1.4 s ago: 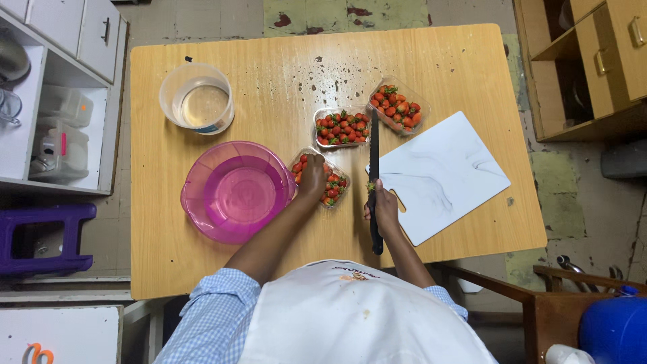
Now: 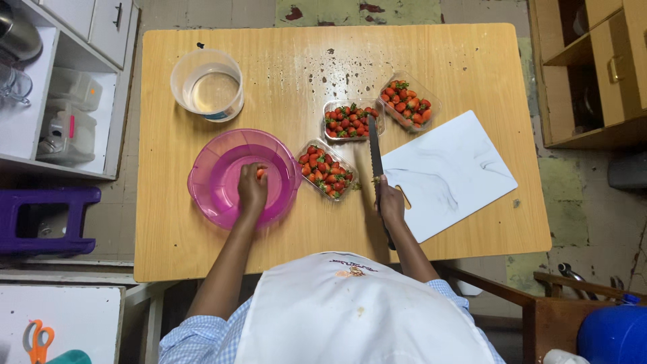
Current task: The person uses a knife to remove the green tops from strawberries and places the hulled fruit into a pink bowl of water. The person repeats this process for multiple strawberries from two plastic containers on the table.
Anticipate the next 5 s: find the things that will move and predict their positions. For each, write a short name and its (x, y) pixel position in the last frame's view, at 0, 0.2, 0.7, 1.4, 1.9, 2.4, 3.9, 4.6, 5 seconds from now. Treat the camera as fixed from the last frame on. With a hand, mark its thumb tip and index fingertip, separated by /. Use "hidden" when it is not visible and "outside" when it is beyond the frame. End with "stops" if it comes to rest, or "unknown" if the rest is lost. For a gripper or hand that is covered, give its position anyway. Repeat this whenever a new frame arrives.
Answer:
long serrated knife: (379, 180) (387, 181) (382, 184) (362, 178) (346, 191) (385, 186) (367, 181) (349, 188) (351, 189)
red strawberry: (261, 173) (264, 172) (275, 187) stops
red strawberry: hidden hidden hidden (375, 182) (306, 209) (242, 183) stops
red strawberry: hidden hidden hidden hidden hidden hidden (337, 179) (339, 198) (341, 198)
left hand: (267, 174)/(265, 167) (267, 179)/(268, 167) (341, 189)/(344, 187) (346, 180)/(352, 178) (336, 192)/(331, 188) (313, 175)/(311, 173) (341, 186)/(338, 177) (338, 200)/(340, 192) (345, 199)/(346, 188)
right hand: (387, 176)/(377, 201) (379, 180)/(380, 200) (376, 191)/(374, 193) (353, 192)/(360, 191) (339, 196)/(345, 216) (381, 183)/(377, 204) (360, 189)/(362, 192) (345, 198)/(349, 209) (344, 195)/(349, 208)

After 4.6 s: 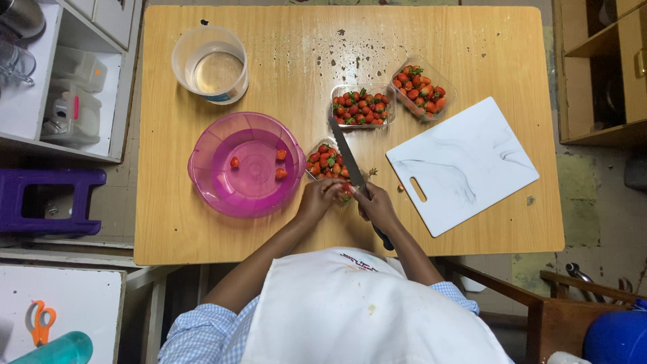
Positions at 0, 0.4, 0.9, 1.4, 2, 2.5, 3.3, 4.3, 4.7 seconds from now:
long serrated knife: (356, 178) (358, 179) (397, 178) (372, 187) (373, 165) (357, 174) (392, 175) (374, 156) (360, 167)
red strawberry: (346, 188) (348, 189) (312, 168) (275, 146) stops
red strawberry: hidden hidden hidden hidden (363, 175) (349, 182) hidden (266, 168) (266, 168)
red strawberry: hidden hidden hidden hidden hidden hidden hidden (358, 167) (346, 171)
left hand: (344, 191)/(347, 182) (351, 189)/(352, 178) (308, 156)/(311, 152) (326, 156)/(324, 157) (354, 170)/(359, 166) (350, 174)/(351, 170) (328, 161)/(328, 161) (353, 167)/(359, 162) (350, 170)/(352, 164)
right hand: (351, 189)/(355, 200) (351, 186)/(355, 199) (403, 175)/(387, 189) (360, 192)/(366, 197) (355, 180)/(365, 180) (356, 183)/(359, 195) (389, 175)/(383, 191) (355, 174)/(364, 179) (355, 177)/(359, 192)

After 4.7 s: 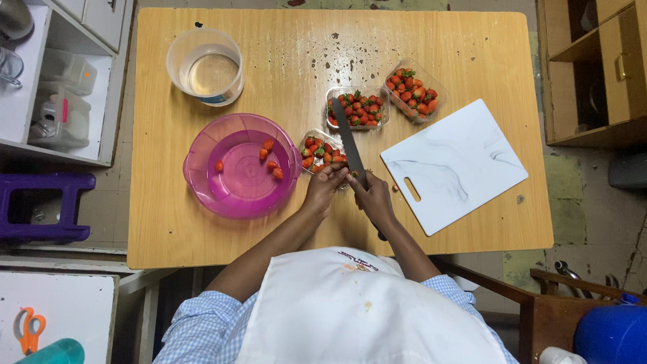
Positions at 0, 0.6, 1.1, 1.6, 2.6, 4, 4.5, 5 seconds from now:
long serrated knife: (356, 167) (388, 176) (381, 183) (373, 184) (357, 172) (366, 160) (362, 166) (372, 175)
red strawberry: (342, 171) hidden hidden (261, 192) stops
red strawberry: hidden hidden hidden hidden (340, 171) (266, 168) stops
red strawberry: hidden hidden hidden hidden hidden (355, 167) (336, 162) (303, 157)
left hand: (346, 170)/(348, 164) (302, 188)/(285, 149) (287, 190)/(288, 150) (331, 183)/(333, 174) (344, 177)/(345, 164) (351, 166)/(355, 163) (343, 164)/(334, 155) (295, 148)/(292, 144)
right hand: (351, 177)/(355, 192) (378, 178)/(379, 190) (377, 185)/(374, 197) (369, 188)/(366, 196) (353, 180)/(357, 195) (352, 174)/(359, 180) (356, 170)/(353, 184) (374, 170)/(366, 188)

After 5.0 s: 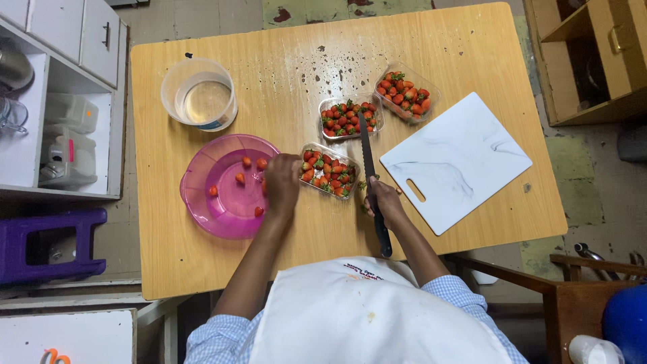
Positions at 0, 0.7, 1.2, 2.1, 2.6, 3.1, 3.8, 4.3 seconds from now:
long serrated knife: (371, 182) (364, 184) (367, 178) (368, 175) (383, 175) (374, 176) (361, 167) (380, 178)
red strawberry: (289, 185) (234, 186) stops
red strawberry: hidden hidden (351, 183) (293, 165) (261, 185) stops
left hand: (291, 164)/(288, 160) (338, 172)/(337, 173) (353, 181)/(356, 168) (303, 165)/(298, 158) (304, 156)/(305, 148) (318, 158)/(318, 154) (349, 173)/(354, 168) (263, 166)/(256, 155)
right hand: (372, 176)/(366, 195) (363, 184)/(360, 196) (358, 184)/(361, 191) (360, 181)/(363, 197) (377, 177)/(374, 191) (371, 179)/(367, 192) (353, 178)/(357, 187) (386, 178)/(376, 186)

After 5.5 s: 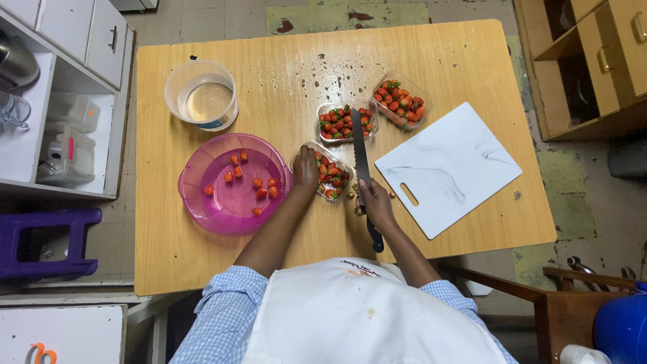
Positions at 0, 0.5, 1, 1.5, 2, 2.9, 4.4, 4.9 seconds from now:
long serrated knife: (363, 177) (364, 173) (353, 173) (340, 186) (379, 181) (364, 180) (379, 172) (358, 173)
red strawberry: hidden (337, 164) (332, 182) (311, 195) (260, 175) (233, 182) stops
left hand: (310, 161)/(311, 157) (336, 163)/(334, 153) (343, 179)/(346, 168) (336, 194)/(326, 183) (278, 171)/(264, 159) (337, 171)/(334, 164) (329, 182)/(326, 170) (346, 171)/(351, 176)
right hand: (360, 180)/(357, 192) (358, 180)/(358, 187) (347, 184)/(349, 188) (342, 197)/(352, 216) (370, 175)/(373, 199) (358, 183)/(360, 198) (372, 177)/(372, 188) (345, 184)/(350, 191)

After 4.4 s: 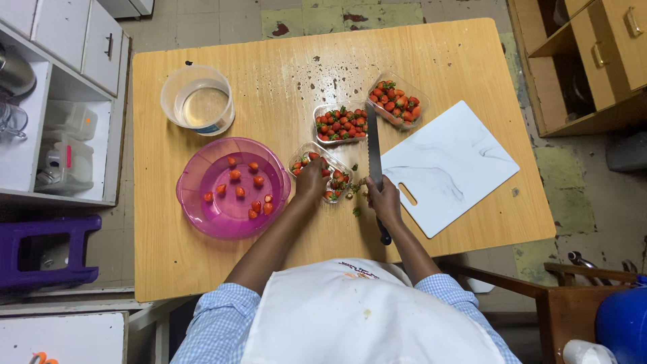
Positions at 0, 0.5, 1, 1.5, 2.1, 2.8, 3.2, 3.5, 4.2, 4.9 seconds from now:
long serrated knife: (376, 173) (355, 175) (343, 185) (379, 184) (371, 189) (364, 187) (360, 179) (356, 177) (372, 187) (368, 186)
red strawberry: hidden (340, 181) (327, 190) (280, 193) (229, 197) stops
red strawberry: hidden hidden hidden hidden hidden hidden (349, 182) (347, 180) (294, 188) (246, 195)
left hand: (327, 184)/(324, 172) (344, 173)/(349, 178) (345, 187)/(336, 183) (258, 185)/(254, 174) (335, 177)/(337, 174) (345, 189)/(341, 180) (349, 186)/(350, 173) (343, 185)/(347, 173) (274, 175)/(263, 169) (326, 181)/(329, 179)
right hand: (370, 178)/(370, 189) (343, 185)/(348, 192) (344, 194)/(350, 209) (378, 178)/(375, 205) (372, 187)/(367, 208) (365, 188)/(361, 205) (352, 187)/(355, 193) (346, 186)/(351, 193) (380, 177)/(369, 202) (368, 184)/(363, 200)

